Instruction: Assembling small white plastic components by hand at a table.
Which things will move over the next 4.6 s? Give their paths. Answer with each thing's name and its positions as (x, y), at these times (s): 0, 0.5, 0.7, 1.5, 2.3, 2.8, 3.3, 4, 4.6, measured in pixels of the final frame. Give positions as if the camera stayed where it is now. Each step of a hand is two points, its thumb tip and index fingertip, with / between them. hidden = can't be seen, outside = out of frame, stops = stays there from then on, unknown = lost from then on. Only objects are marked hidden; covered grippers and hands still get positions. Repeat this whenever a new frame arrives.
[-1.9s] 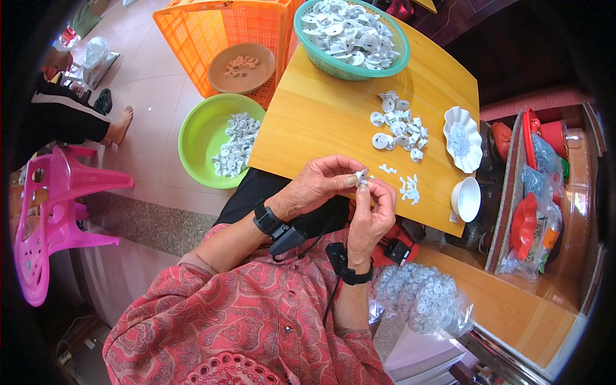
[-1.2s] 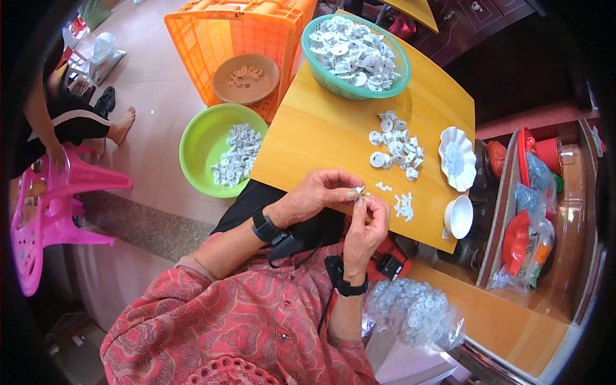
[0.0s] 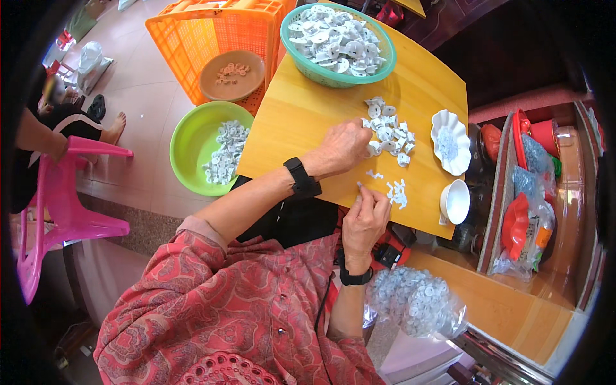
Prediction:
white plastic disc part: (372, 147) (353, 159) (351, 163) (349, 185) (346, 189) (340, 188) (341, 187) (344, 177) hidden
left hand: (363, 148)/(361, 142) (353, 161)/(341, 159) (349, 163)/(344, 162) (341, 187)/(351, 173) (342, 202)/(351, 184) (339, 205)/(347, 187) (339, 200)/(346, 182) (344, 180)/(348, 172) (367, 38)/(355, 26)
right hand: (361, 199)/(364, 191) (364, 210)/(367, 196) (364, 212)/(367, 198) (359, 194)/(361, 196) (353, 197)/(357, 197) (351, 194)/(351, 197) (351, 195)/(352, 197) (352, 197)/(353, 200) (355, 204)/(358, 206)

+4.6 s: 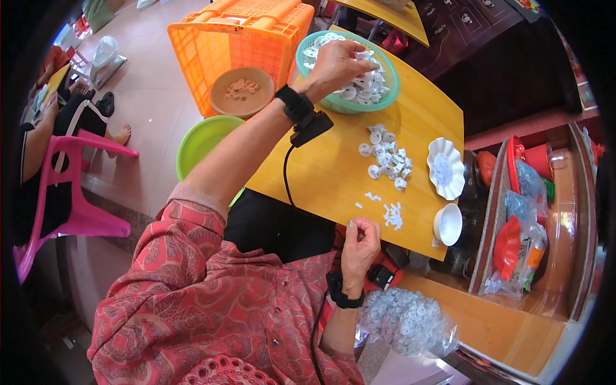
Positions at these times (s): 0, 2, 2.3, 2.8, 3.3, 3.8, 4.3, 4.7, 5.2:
white plastic disc part: (365, 150) (354, 185) (346, 197) (347, 205) stops
left hand: (374, 67)/(364, 55) (352, 184)/(358, 181) (337, 189)/(350, 188) (336, 198)/(350, 194) stops
right hand: (353, 222)/(356, 224) (349, 225)/(353, 224) (360, 215)/(361, 213) (356, 211)/(356, 210) stops

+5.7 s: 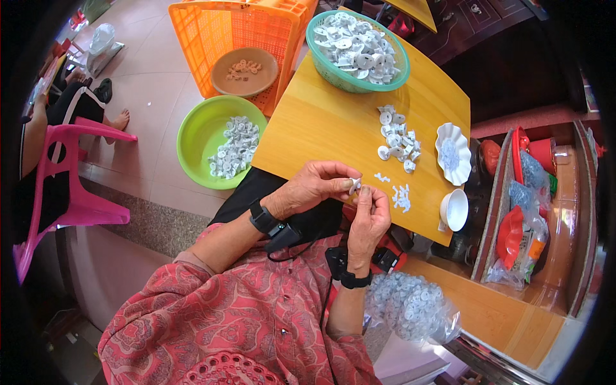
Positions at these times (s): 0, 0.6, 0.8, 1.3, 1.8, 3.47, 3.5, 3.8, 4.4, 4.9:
white plastic disc part: (355, 185) (357, 185) (356, 149) hidden hidden hidden hidden hidden hidden hidden
left hand: (347, 181)/(357, 176) (352, 180)/(359, 177) (354, 148)/(360, 145) (366, 34)/(362, 30) (362, 114)/(362, 110) (358, 196)/(368, 188) (358, 197)/(367, 188) (351, 193)/(358, 184) (352, 201)/(357, 196) (356, 204)/(359, 197)
right hand: (367, 188)/(361, 191) (363, 189)/(360, 194) (361, 195)/(359, 201) (357, 203)/(357, 207) (356, 201)/(357, 205) (378, 204)/(380, 192) (379, 205)/(380, 193) (375, 211)/(380, 194) (369, 215)/(377, 199) (371, 214)/(374, 210)

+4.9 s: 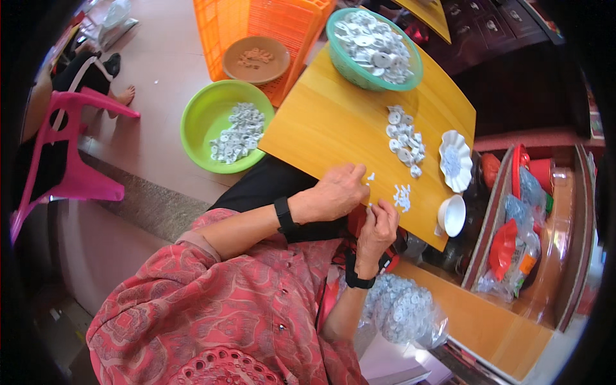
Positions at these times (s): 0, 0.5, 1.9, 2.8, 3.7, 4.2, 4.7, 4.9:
white plastic disc part: (392, 131) (392, 131) (392, 131) (392, 131) (392, 131) (392, 131) (387, 141) (385, 145)
left hand: (358, 199)/(361, 193) (362, 187)/(369, 182) (351, 188)/(360, 189) (352, 182)/(361, 182) (405, 50)/(399, 47) (354, 178)/(368, 175) (389, 136)/(398, 134) (382, 138)/(387, 138)
right hand: (371, 211)/(374, 207) (375, 208)/(376, 207) (357, 199)/(369, 196) (358, 190)/(359, 195) (375, 198)/(377, 199) (367, 198)/(371, 189) (351, 205)/(363, 192) (353, 206)/(362, 197)

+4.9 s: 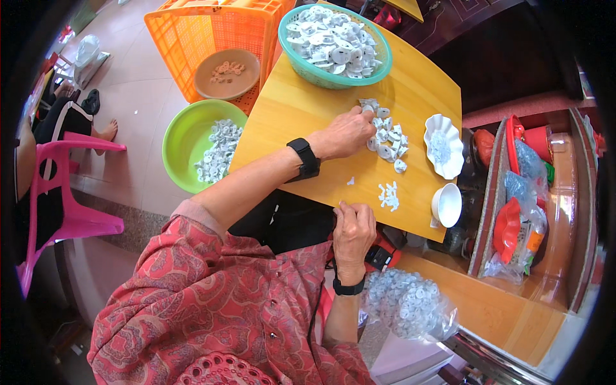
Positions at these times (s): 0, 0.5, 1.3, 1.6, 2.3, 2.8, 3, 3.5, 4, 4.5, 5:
white plastic disc part: (360, 145) (354, 160) (338, 184) (339, 184) (335, 184) (336, 186) (340, 183) hidden hidden hidden hidden
white plastic disc part: (367, 113) (367, 113) (367, 113) (367, 113) (367, 113) (367, 113) (367, 113) (367, 113) (366, 120) (365, 126) hidden
left hand: (359, 136)/(365, 135) (349, 151)/(360, 152) (325, 176)/(342, 173) (326, 178)/(342, 173) (330, 181)/(341, 175) (330, 184)/(342, 178) (334, 179)/(345, 174) (363, 45)/(359, 44) (375, 110)/(375, 104) (360, 125)/(362, 120) (340, 167)/(343, 161)
right hand: (338, 212)/(345, 202) (345, 205)/(349, 200) (348, 192)/(348, 192) (345, 193)/(348, 195) (340, 194)/(342, 195) (340, 193)/(344, 196) (342, 191)/(345, 195) (346, 203)/(348, 204) (352, 205)/(355, 204) (354, 198)/(358, 194) (355, 195)/(357, 182)

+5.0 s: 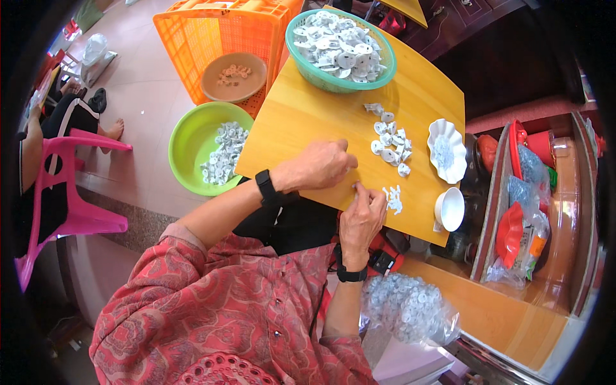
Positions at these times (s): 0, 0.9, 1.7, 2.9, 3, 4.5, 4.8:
left hand: (344, 170)/(348, 164) (338, 199)/(344, 192) (343, 178)/(349, 179) (337, 186)/(351, 177) (337, 187)/(351, 177) (333, 186)/(347, 176) (333, 191)/(346, 181)
right hand: (359, 198)/(361, 184) (365, 197)/(367, 188) (368, 207)/(372, 199) (358, 208)/(360, 208) (357, 207)/(360, 206) (352, 196)/(363, 192) (354, 194)/(364, 190)

